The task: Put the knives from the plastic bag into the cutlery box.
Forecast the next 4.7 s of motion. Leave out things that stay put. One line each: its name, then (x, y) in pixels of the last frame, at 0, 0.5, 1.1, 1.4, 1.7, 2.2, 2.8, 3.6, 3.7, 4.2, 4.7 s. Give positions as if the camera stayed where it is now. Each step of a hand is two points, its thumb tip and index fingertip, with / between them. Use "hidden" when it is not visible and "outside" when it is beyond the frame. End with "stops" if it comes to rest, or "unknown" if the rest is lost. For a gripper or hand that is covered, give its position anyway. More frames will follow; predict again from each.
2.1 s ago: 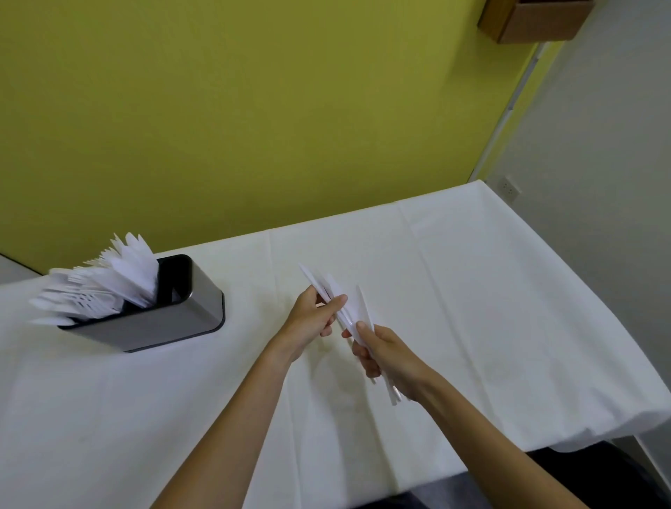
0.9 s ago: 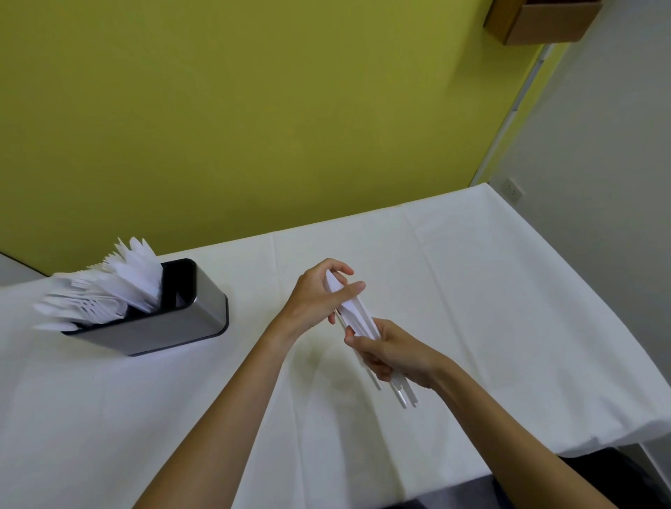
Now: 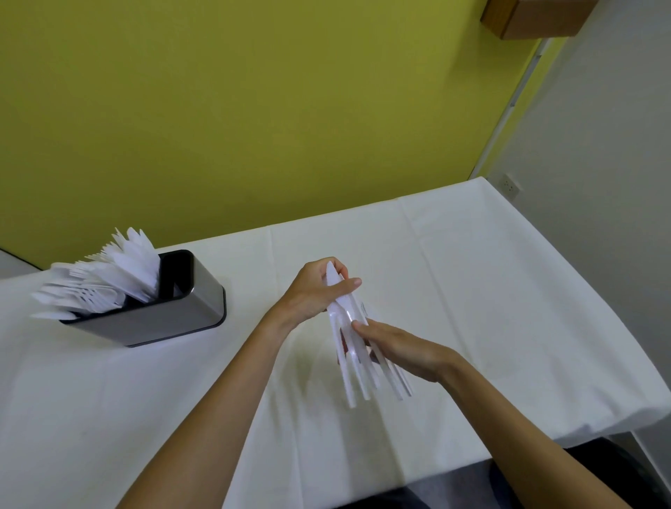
bunch of white plastic knives: (352, 331) (330, 328) (197, 315) (152, 303) (172, 250) (146, 266) hidden hidden hidden hidden hidden
bunch of white plastic knives: (386, 359) (386, 359) (386, 359) (386, 359) (386, 359) (386, 359) (386, 359) (386, 359) (386, 359) (362, 326) (375, 322)
left hand: (362, 278)/(346, 281) (340, 271)/(321, 273) (202, 244)/(181, 248) (144, 230)/(131, 228) outside/(16, 241) (24, 286)/(67, 273) (31, 290)/(80, 276) (33, 196)/(65, 175) (135, 202)/(157, 189) (351, 309)/(318, 297) (330, 307)/(324, 312)
right hand: (348, 320)/(338, 350) (317, 339)/(335, 356) (178, 329)/(190, 342) (146, 318)/(161, 323) (156, 258)/(159, 277) (136, 274)/(136, 290) (92, 253)/(69, 206) (252, 245)/(260, 220) (339, 262)/(337, 242) (375, 339)/(387, 327) (396, 321)/(392, 321)

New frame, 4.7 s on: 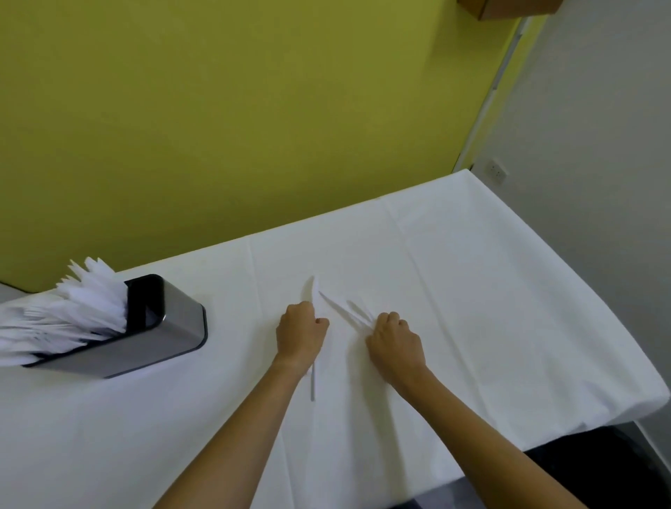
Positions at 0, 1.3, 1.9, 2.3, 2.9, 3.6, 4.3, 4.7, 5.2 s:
bunch of white plastic knives: (365, 327) (354, 326) (347, 328) (354, 335) (335, 344) (371, 304) (303, 297) (147, 282) (92, 307)
left hand: (315, 320)/(309, 327) (330, 256)/(326, 239) (336, 278)/(335, 252) (352, 287)/(339, 293) (351, 300)/(343, 282) (282, 277)/(308, 276) (205, 323)/(249, 302) (10, 429)/(59, 395) outside/(23, 333)
right hand: (385, 329)/(381, 328) (352, 318)/(339, 339) (338, 333)/(330, 339) (339, 342)/(344, 346) (323, 343)/(327, 365) (367, 290)/(362, 305) (294, 292)/(287, 301) (141, 285)/(140, 293) (93, 315)/(104, 321)

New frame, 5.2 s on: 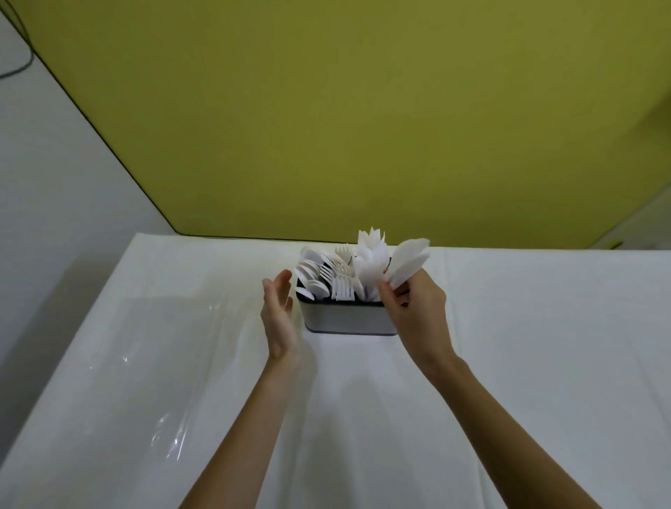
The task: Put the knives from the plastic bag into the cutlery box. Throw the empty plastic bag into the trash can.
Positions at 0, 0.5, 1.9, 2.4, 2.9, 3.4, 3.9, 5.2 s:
bunch of white plastic knives: (396, 273) (381, 267) hidden hidden hidden hidden hidden hidden
clear plastic bag: (142, 376) (142, 376) (142, 376) (142, 376) (142, 376) (142, 376) (153, 381) outside
left hand: (266, 282)/(288, 272) (276, 273)/(305, 263) (279, 273)/(312, 262) (281, 280)/(304, 264) (260, 303)/(282, 285) (120, 421)/(118, 402) (109, 402)/(69, 391) outside
right hand: (381, 279)/(390, 287) (374, 258)/(398, 215) (353, 235)/(371, 207) (411, 286)/(402, 273) (420, 309)/(416, 298) (288, 393)/(292, 367) (180, 389)/(208, 373) outside

